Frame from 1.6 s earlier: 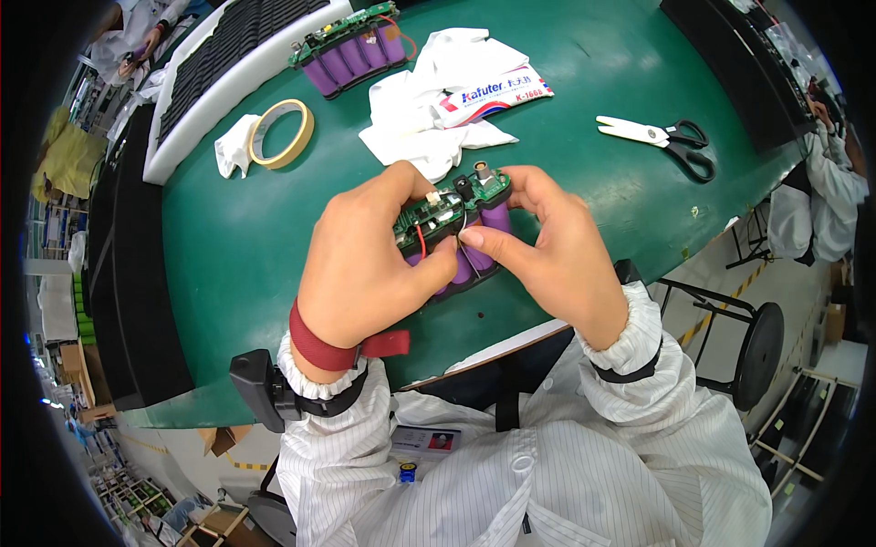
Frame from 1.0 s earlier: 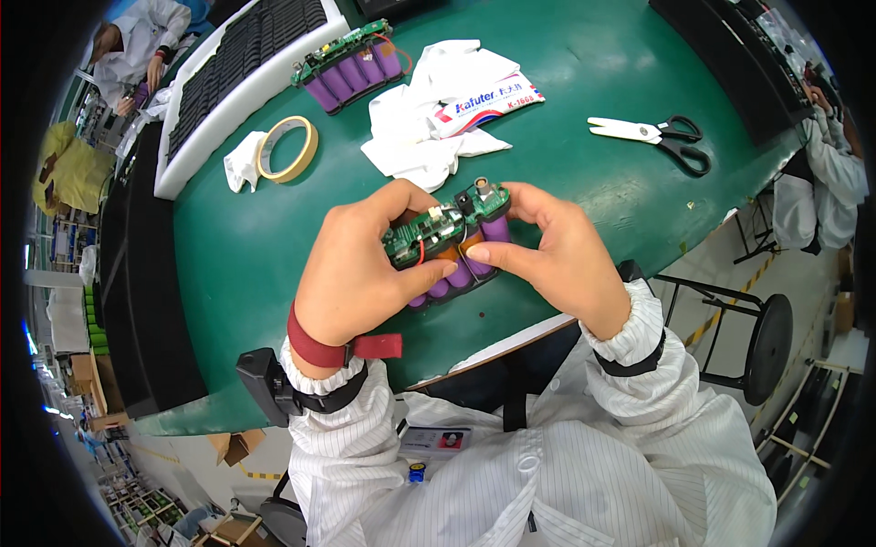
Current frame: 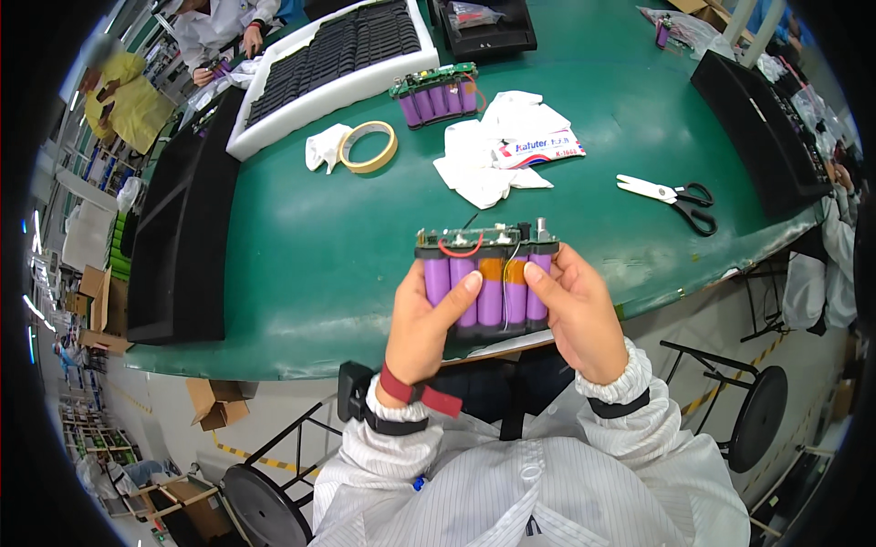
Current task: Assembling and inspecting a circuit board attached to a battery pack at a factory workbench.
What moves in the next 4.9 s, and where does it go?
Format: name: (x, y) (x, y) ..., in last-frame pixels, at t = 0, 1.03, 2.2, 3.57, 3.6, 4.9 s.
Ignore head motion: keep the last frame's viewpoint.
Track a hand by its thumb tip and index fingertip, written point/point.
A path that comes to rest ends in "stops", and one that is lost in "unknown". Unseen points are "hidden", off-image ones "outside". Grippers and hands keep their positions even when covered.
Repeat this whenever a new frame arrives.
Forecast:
purple battery pack with green circuit board: (487, 279) (499, 298) (488, 273) (484, 266) (486, 267) (486, 277)
left hand: (475, 276)/(466, 251) (505, 309)/(471, 280) (490, 279)/(461, 255) (455, 250)/(465, 242) (455, 250)/(464, 242) (487, 276)/(462, 252)
right hand: (530, 262)/(519, 239) (522, 312)/(535, 254) (512, 277)/(535, 215) (503, 260)/(531, 206) (505, 260)/(533, 205) (504, 273)/(530, 210)

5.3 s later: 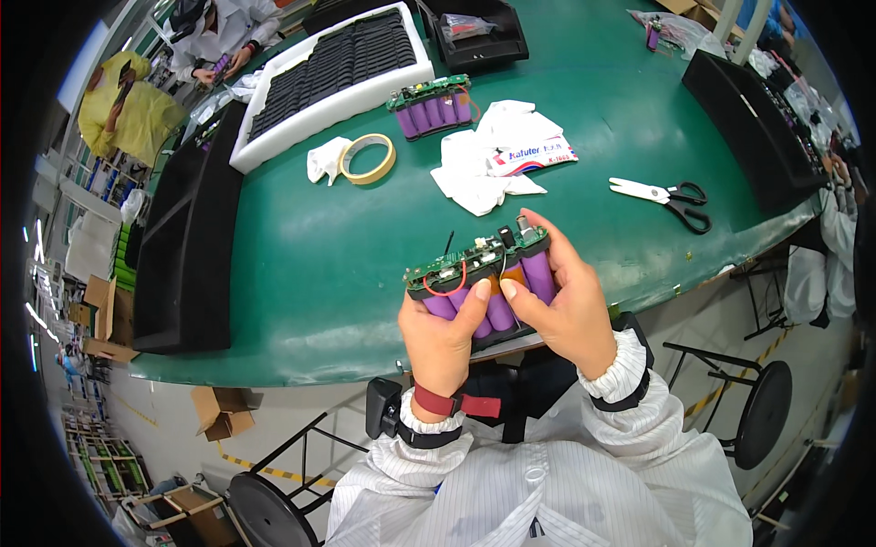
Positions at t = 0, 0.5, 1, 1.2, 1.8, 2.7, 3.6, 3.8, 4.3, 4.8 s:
purple battery pack with green circuit board: (480, 282) (478, 284) (479, 287) (481, 287) (468, 269) (516, 248) (498, 249) (475, 269) (443, 271) (461, 247)
left hand: (482, 280)/(458, 260) (489, 283)/(457, 263) (497, 295)/(461, 271) (502, 298)/(461, 274) (477, 289)/(438, 278) (458, 284)/(453, 250) (460, 307)/(444, 223) (497, 329)/(419, 276) (425, 300)/(408, 268) (374, 347)/(367, 288)
right hand: (503, 285)/(522, 218) (507, 291)/(525, 216) (510, 289)/(523, 219) (511, 287)/(523, 223) (505, 281)/(504, 241) (523, 297)/(525, 264) (514, 316)/(514, 280) (490, 342)/(483, 305) (562, 353)/(551, 342) (696, 260)/(693, 246)

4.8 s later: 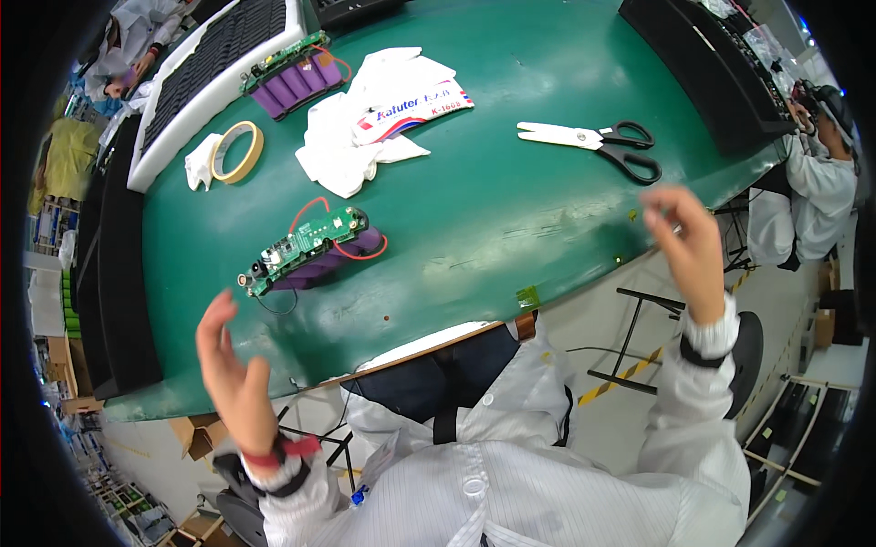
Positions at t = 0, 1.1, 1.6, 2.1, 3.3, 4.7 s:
black-handled scissors: (597, 141) (644, 189) (640, 309) (602, 313) (505, 353) (538, 306)
amber polyimide tape roll: (526, 327) (556, 367) (550, 380) (547, 381) (494, 406) (464, 383)
left hand: (265, 366)/(241, 304) (550, 324)/(563, 321) (547, 337)/(553, 333) (551, 347)/(549, 350) (506, 381)/(513, 366) (478, 354)/(477, 344)
right hand: (649, 221)/(645, 203) (660, 237)/(686, 215) (672, 353)/(686, 298) (636, 357)/(654, 301) (527, 357)/(545, 336) (544, 374)/(570, 298)

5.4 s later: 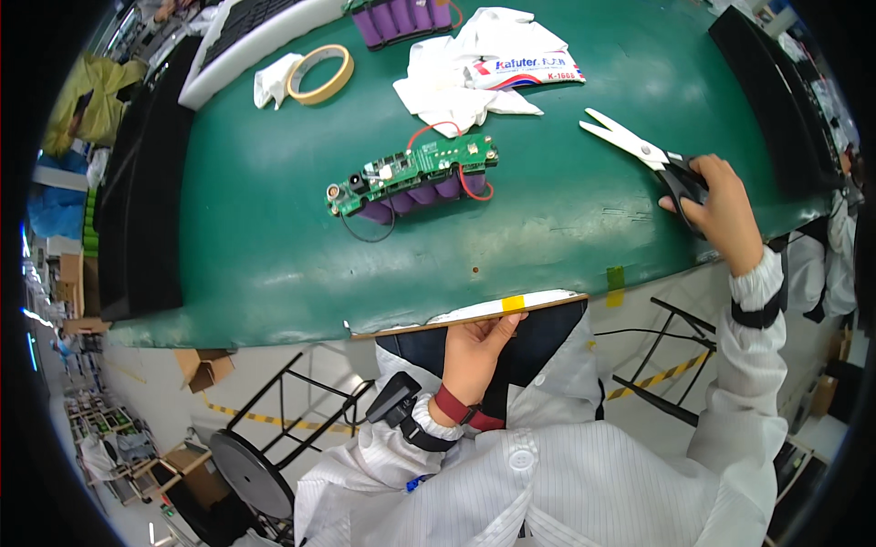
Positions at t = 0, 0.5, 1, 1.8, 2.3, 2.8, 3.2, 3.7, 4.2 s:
purple battery pack with green circuit board: (415, 181) (415, 181) (415, 181) (422, 171) (423, 174) (421, 171) (446, 181) (429, 187) (426, 179)
black-handled scissors: (660, 161) (647, 148) stops
left hand: (513, 314)/(512, 298) outside outside (441, 195)/(427, 104) (437, 197)/(438, 126) (443, 195)/(435, 145) (463, 191)/(456, 148) (458, 206)/(453, 150) (452, 196)/(444, 155)
right hand: (672, 202)/(694, 169) (612, 209)/(609, 192) (499, 211)/(496, 200) (483, 202)/(493, 198) (503, 188)/(510, 186) (487, 210)/(493, 197) (508, 193)/(513, 185) (502, 201)/(512, 196) (501, 189)/(515, 187)

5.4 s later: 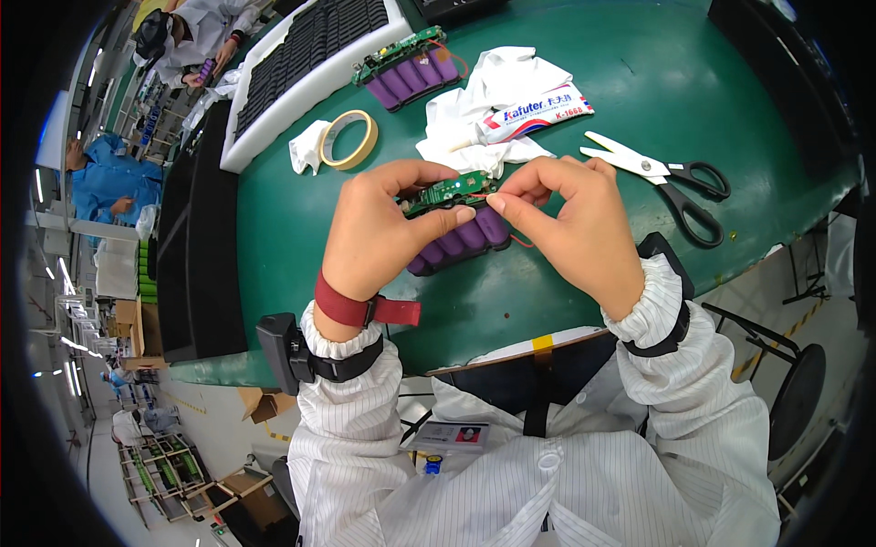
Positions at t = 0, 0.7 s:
purple battery pack with green circuit board: (449, 219) (456, 244)
left hand: (462, 216)/(448, 183) (477, 257)/(464, 222)
right hand: (499, 208)/(510, 209) (517, 247)/(523, 241)

